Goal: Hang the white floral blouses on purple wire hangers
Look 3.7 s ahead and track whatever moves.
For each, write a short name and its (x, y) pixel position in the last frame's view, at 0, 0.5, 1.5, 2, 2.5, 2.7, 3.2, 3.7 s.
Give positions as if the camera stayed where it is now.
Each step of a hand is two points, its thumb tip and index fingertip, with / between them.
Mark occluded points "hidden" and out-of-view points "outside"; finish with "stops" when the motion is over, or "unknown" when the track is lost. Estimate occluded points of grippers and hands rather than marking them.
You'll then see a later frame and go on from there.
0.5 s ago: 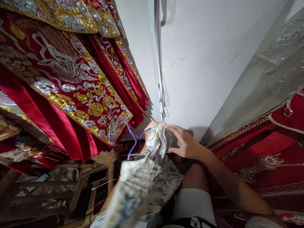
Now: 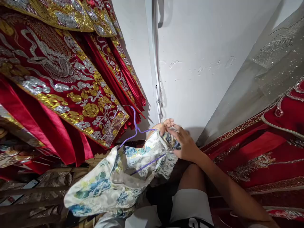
white floral blouse: (127, 177) (169, 140) (156, 141) (157, 141) (159, 141) (155, 141) (165, 135) (164, 136)
purple wire hanger: (140, 141) (174, 105) (162, 111) stops
right hand: (176, 146)/(166, 129) (197, 123)/(198, 107) (163, 152)/(163, 160) (166, 154)/(169, 160) (164, 156)/(165, 158) (165, 157)/(168, 162) (163, 159)/(163, 165) (170, 116)/(169, 123)

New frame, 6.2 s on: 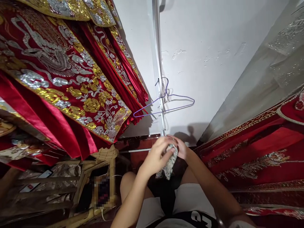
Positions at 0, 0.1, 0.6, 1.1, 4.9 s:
white floral blouse: (169, 162) (165, 161) (163, 159) (163, 148) (155, 141)
left hand: (175, 149)/(176, 146) (162, 141)/(161, 128) (159, 159)/(159, 146) (137, 148)/(137, 153) (140, 154)/(147, 151)
right hand: (165, 139)/(165, 142) (162, 143)/(161, 144) (167, 153)/(166, 152) (175, 120)/(168, 117) (165, 156)/(165, 158)

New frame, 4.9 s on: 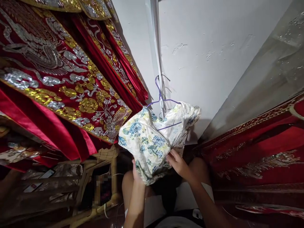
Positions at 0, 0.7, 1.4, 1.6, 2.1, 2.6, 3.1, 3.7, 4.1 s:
white floral blouse: (156, 141) (161, 131) (168, 134) (170, 139) (154, 128) (166, 137) (167, 147) (165, 163) (160, 145)
left hand: (141, 154)/(147, 151) (158, 157)/(157, 155) (165, 142)/(164, 136) (161, 118)/(162, 115) (107, 115)/(112, 115) unknown
right hand: (166, 155)/(166, 158) (166, 156)/(169, 165) (169, 112)/(167, 119) (169, 117)/(167, 124) (165, 136)/(170, 143) (172, 150)/(176, 157) (171, 135)/(166, 145) (162, 157)/(163, 152) (175, 118)/(169, 116)

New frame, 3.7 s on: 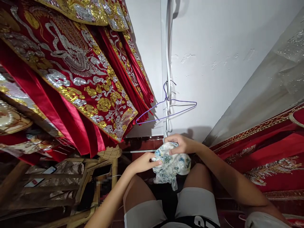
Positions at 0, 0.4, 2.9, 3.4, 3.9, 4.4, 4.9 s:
white floral blouse: (170, 163) (164, 147) (178, 133) (176, 129) (138, 173) (168, 135) (165, 139)
purple wire hanger: (167, 108) (167, 108) (169, 100) (154, 100) (152, 143) (182, 102) (176, 109)
left hand: (163, 162)/(159, 166) (142, 155)/(143, 153) (145, 115)/(145, 114) (144, 111)/(144, 113) (173, 131)/(165, 130) (140, 135)/(152, 133) (163, 157)/(158, 149)
right hand: (168, 157)/(169, 152) (179, 121)/(174, 120) (211, 103)/(207, 105) (190, 124)/(182, 117) (176, 144)/(172, 123) (200, 122)/(203, 102) (198, 142)/(198, 139)

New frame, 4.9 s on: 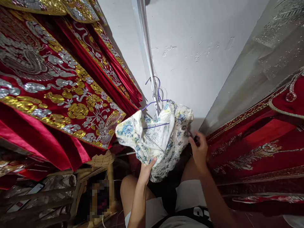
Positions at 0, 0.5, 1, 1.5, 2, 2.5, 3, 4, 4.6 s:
white floral blouse: (157, 138) (153, 139) (164, 128) (164, 127) (159, 133) (165, 133) (153, 127) (166, 156) (159, 154)
left hand: (156, 157)/(152, 148) (153, 159)/(146, 153) (168, 161)/(166, 160) (168, 157)/(168, 162) (169, 157)/(170, 159) (160, 121)/(162, 121) (114, 129)/(116, 126) (161, 158)/(162, 151) (146, 169)/(140, 177)
right hand: (190, 137)/(189, 133) (165, 153)/(169, 161) (167, 157)/(167, 166) (168, 147)/(168, 154) (167, 123)/(165, 131) (165, 123)/(165, 131) (166, 146)/(167, 152) (155, 149)/(155, 154) (169, 123)/(162, 119)

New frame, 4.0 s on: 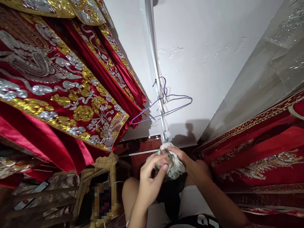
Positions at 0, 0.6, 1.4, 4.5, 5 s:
white floral blouse: (171, 161) (163, 159) (169, 144) (155, 136) (158, 137)
purple wire hanger: (164, 105) (164, 105) (179, 116) (155, 112) (155, 112)
left hand: (166, 164)/(167, 156) (150, 174)/(143, 182) (139, 123)/(143, 115) (155, 163)/(154, 155) (159, 160)/(157, 157)
right hand: (160, 153)/(159, 158) (173, 126)/(166, 122) (186, 135)/(180, 129) (165, 163)/(167, 174) (175, 156)/(178, 168)

